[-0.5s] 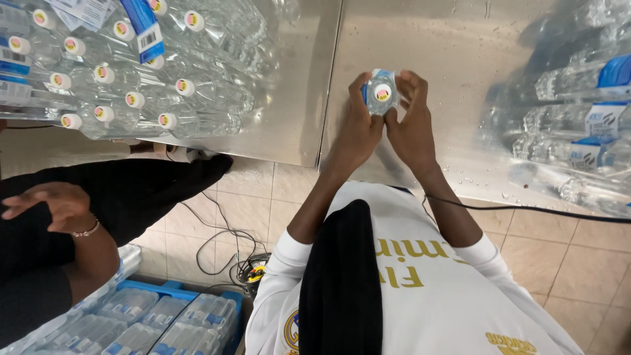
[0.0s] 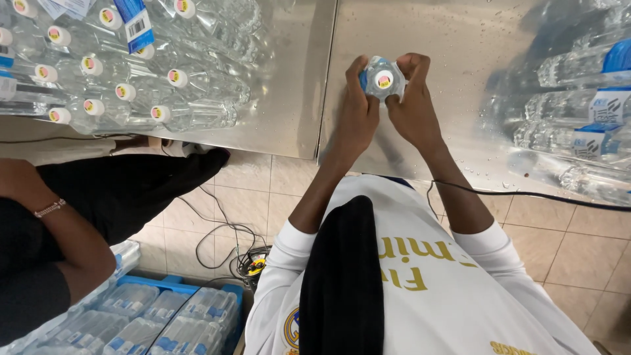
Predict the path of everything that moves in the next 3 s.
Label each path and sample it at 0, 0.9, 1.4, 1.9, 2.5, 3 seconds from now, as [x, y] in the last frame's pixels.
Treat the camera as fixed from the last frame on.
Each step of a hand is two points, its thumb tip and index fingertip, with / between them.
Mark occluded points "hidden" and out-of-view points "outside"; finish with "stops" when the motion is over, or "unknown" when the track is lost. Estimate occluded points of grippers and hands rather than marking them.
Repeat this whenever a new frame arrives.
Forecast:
clear water bottle with white cap and blue label: [382, 80] [381, 82] [382, 83] [383, 84] [384, 87] [386, 99]
left hand: [370, 96]/[368, 59] [371, 98]/[361, 63] [379, 101]/[362, 67] [395, 114]/[368, 60] [357, 105]/[360, 98] [360, 101]/[358, 86]
right hand: [397, 94]/[402, 65] [401, 85]/[403, 61] [404, 82]/[396, 65] [404, 92]/[402, 77] [382, 117]/[386, 59] [381, 124]/[397, 70]

